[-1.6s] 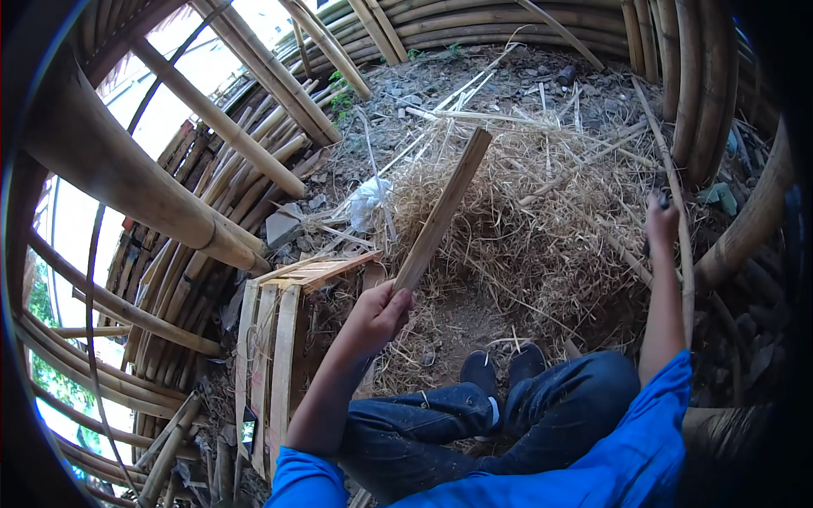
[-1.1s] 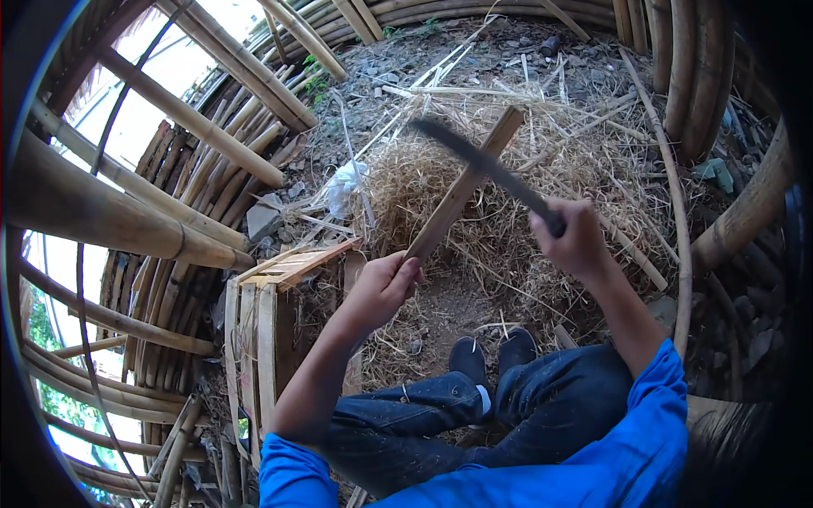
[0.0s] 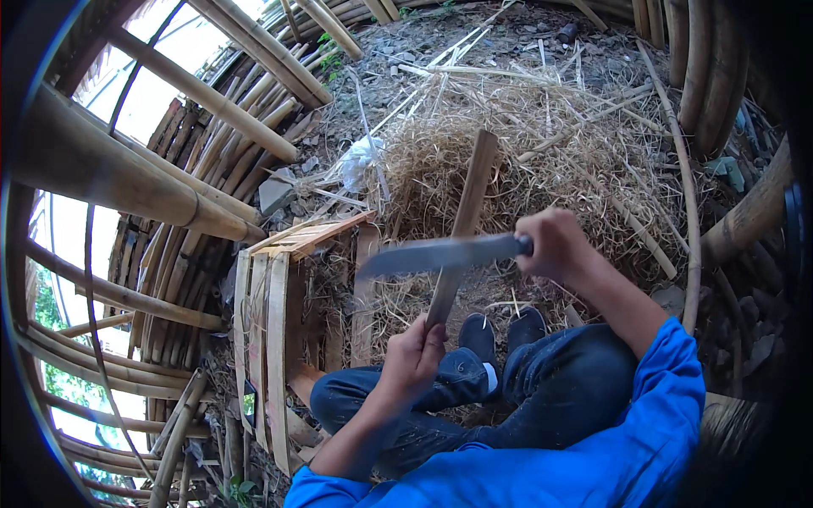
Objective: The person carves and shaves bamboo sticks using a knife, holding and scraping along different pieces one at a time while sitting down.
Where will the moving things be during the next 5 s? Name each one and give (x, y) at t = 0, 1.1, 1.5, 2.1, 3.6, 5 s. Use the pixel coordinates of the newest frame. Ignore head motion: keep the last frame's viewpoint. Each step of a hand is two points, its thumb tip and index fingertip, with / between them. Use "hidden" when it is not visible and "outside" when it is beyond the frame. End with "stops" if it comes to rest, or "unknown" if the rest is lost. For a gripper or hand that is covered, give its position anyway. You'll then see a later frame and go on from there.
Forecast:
flat bamboo strip: (457, 251) (452, 274) (453, 278) (430, 310) (437, 283) (448, 271)
long knife with a dark handle: (447, 254) (432, 274) (453, 251) (447, 233) (388, 305) (393, 288)
left hand: (442, 321)/(444, 334) (428, 343)/(422, 349) (435, 339)/(429, 344) (434, 357)/(435, 375) (428, 342)/(419, 351) (437, 335)/(429, 343)
right hand: (524, 241)/(529, 237) (510, 261)/(516, 251) (525, 241)/(530, 234) (516, 248)/(522, 246) (461, 315)/(481, 296) (478, 292)/(489, 274)

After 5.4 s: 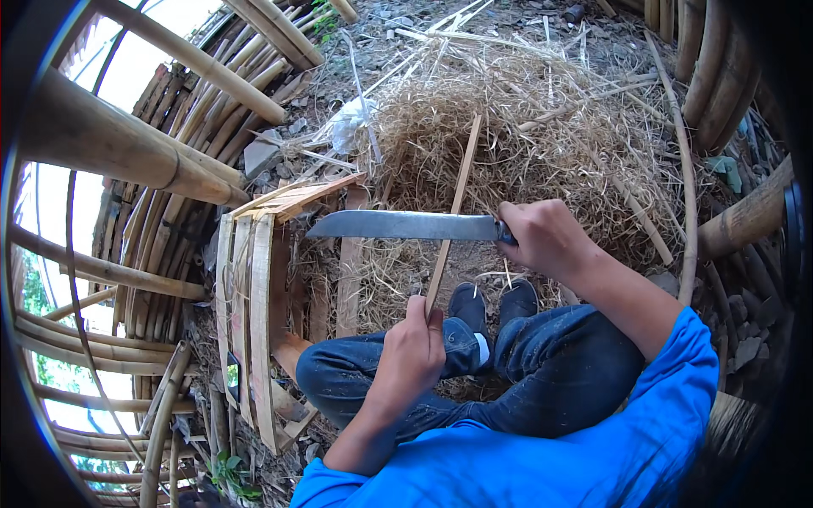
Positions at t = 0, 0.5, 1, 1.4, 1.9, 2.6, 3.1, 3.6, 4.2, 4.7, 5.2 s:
flat bamboo strip: (450, 235) (451, 236) (446, 221) (447, 234) (469, 247) (466, 241) (453, 236) (465, 269) (443, 228) (466, 260) (454, 241)
long knife with a dark handle: (413, 226) (498, 121) (393, 256) (416, 213) (505, 124) (462, 131) (402, 232) (475, 141) (402, 252) (478, 160) (572, 156)
left hand: (436, 306)/(428, 312) (438, 309)/(429, 316) (437, 297)/(428, 300) (440, 301)/(432, 308) (452, 318)/(444, 324) (452, 322)/(454, 335) (442, 315)/(433, 317) (453, 327)/(445, 330) (437, 296)/(433, 302) (457, 305)/(449, 309) (449, 306)/(447, 319)
right hand: (497, 239)/(511, 223) (542, 174)/(552, 179) (485, 264)/(497, 248) (501, 224)/(512, 213) (544, 170)/(555, 176) (526, 193)/(536, 199) (496, 245)/(510, 235) (530, 190)/(539, 190) (483, 258)/(499, 251) (536, 196)/(539, 197) (560, 165)/(571, 180)

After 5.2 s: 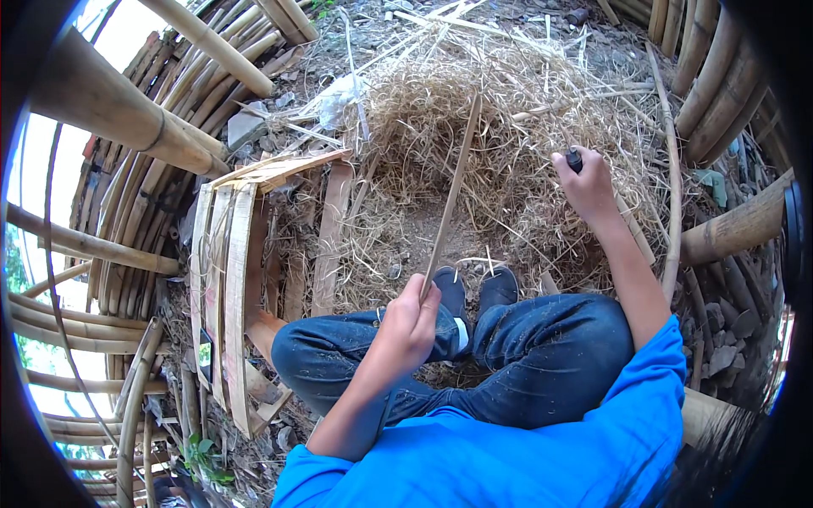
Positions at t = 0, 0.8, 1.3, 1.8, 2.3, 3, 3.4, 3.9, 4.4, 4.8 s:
flat bamboo strip: (447, 218) (449, 225) (459, 216) (459, 242) (438, 241) (480, 246) (431, 248) (442, 228) (453, 261) (458, 256)
long knife with a dark handle: (570, 147) (453, 124) (409, 227) (480, 124) (417, 182) (504, 114) (460, 132) (393, 234) (458, 153) (534, 120)
left hand: (439, 285)/(435, 299) (439, 296)/(439, 304) (443, 289)/(441, 299) (445, 307)/(446, 320) (430, 306)/(433, 315) (450, 316)/(450, 323) (444, 308)/(438, 303) (435, 312)/(429, 309) (434, 329)/(431, 320) (431, 330)/(427, 322)
right hand: (557, 154)/(567, 171) (511, 195)/(524, 185) (495, 209)/(504, 202) (545, 157)/(552, 163) (504, 206)/(514, 200) (545, 163)/(551, 169) (526, 177)/(536, 187) (488, 238)/(503, 229) (526, 183)/(534, 179) (564, 159)/(568, 166)

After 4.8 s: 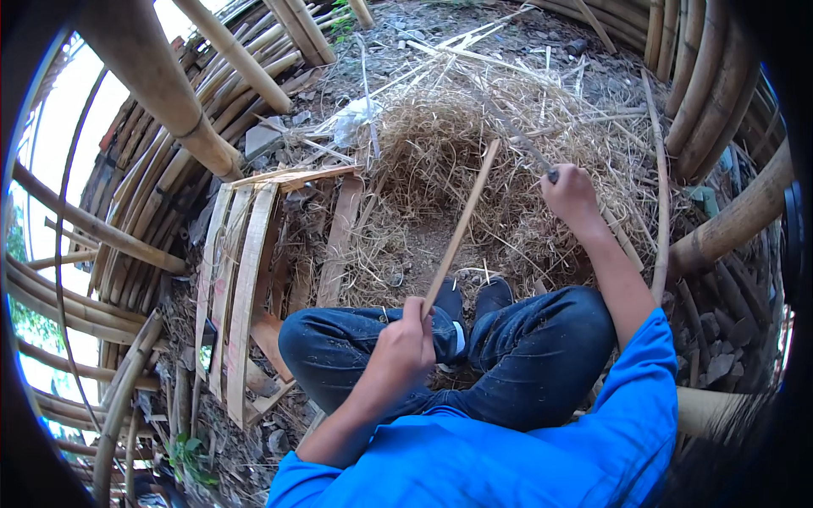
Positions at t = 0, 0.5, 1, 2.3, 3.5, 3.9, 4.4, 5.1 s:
flat bamboo strip: (452, 248) (442, 225) (444, 226) (444, 242) (454, 235) (467, 260) (436, 244) (439, 250)
long knife with a dark handle: (521, 138) (412, 214) (442, 167) (440, 185) (424, 184) (516, 141) (406, 220) (526, 151)
left hand: (428, 313)/(424, 307) (426, 285)/(422, 283) (433, 287)/(425, 287) (432, 296)/(424, 296) (442, 298)/(443, 300) (446, 311)/(449, 316) (432, 292)/(436, 297) (433, 297)/(435, 304)
right hand: (547, 171)/(551, 178) (486, 223)/(494, 216) (505, 195)/(513, 192) (499, 207)/(507, 205) (500, 205)/(505, 201) (549, 176)/(558, 179) (481, 223)/(490, 220) (546, 180)/(552, 185)

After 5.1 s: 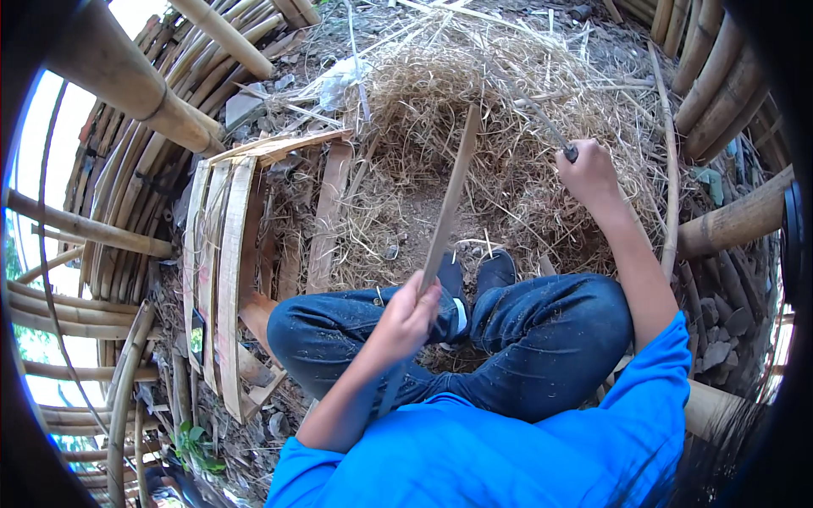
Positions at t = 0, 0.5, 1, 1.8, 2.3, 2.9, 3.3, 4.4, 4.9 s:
flat bamboo strip: (443, 229) (448, 207) (473, 235) (405, 248) (434, 280) (374, 284) (372, 317) (396, 339) (475, 307)
long knife with a dark handle: (540, 117) (426, 163) (548, 97) (368, 251) (422, 202) (601, 116) (537, 137) (393, 300) (412, 325)
left hand: (437, 284)/(440, 290) (438, 265)/(434, 267) (442, 294)/(442, 295) (403, 309)/(407, 324) (438, 349)/(427, 345) (391, 348)/(380, 337) (392, 378)/(372, 367) (406, 402)/(393, 391) (456, 374)/(445, 367)
right hand: (561, 151)/(567, 157) (504, 177)/(515, 173) (573, 147)/(581, 148) (479, 242)/(491, 233) (509, 211)/(518, 203) (619, 175)/(627, 183) (581, 224)/(598, 210) (433, 360)/(441, 352) (476, 338)/(481, 333)

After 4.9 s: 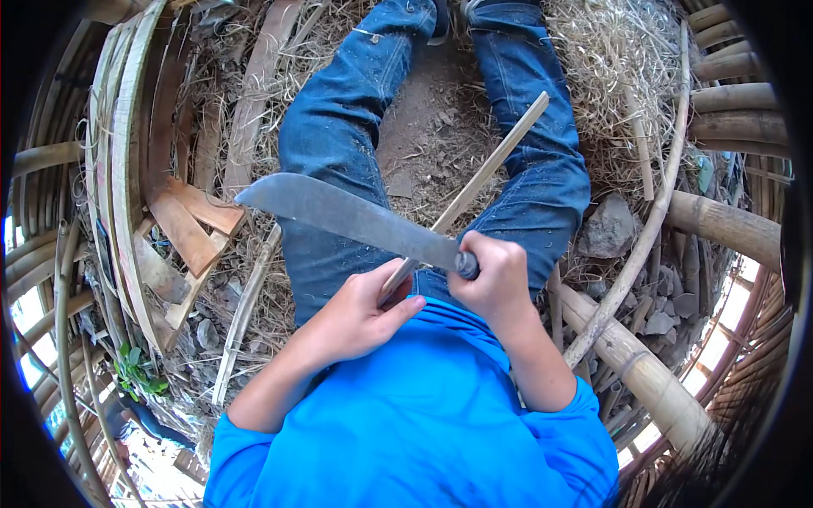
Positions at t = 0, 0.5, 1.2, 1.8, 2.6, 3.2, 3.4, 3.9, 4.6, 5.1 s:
flat bamboo strip: (457, 210) (443, 195) (429, 219) (423, 233) (435, 255) (440, 256) (450, 261) (450, 261) (435, 264) (432, 266)
long knife with a dark handle: (362, 222) (383, 188) (385, 167) (481, 150) (600, 177) (350, 268) (367, 269) (390, 239) (597, 196) (365, 261)
left hand: (422, 303)/(405, 289) (411, 292)/(393, 283) (407, 313)/(390, 301) (418, 314)/(399, 299) (412, 345)/(393, 333) (419, 325)/(401, 325) (412, 324)/(401, 321) (408, 323)/(398, 323) (404, 324)/(393, 327) (424, 355)/(402, 335)
right hand: (449, 252)/(458, 247) (482, 210)/(488, 204) (462, 222)/(471, 221) (497, 230)/(503, 236) (582, 195)/(583, 207) (448, 295)/(458, 289) (467, 287)/(476, 283) (482, 278)/(489, 275) (584, 199)/(586, 205) (453, 295)/(459, 290)

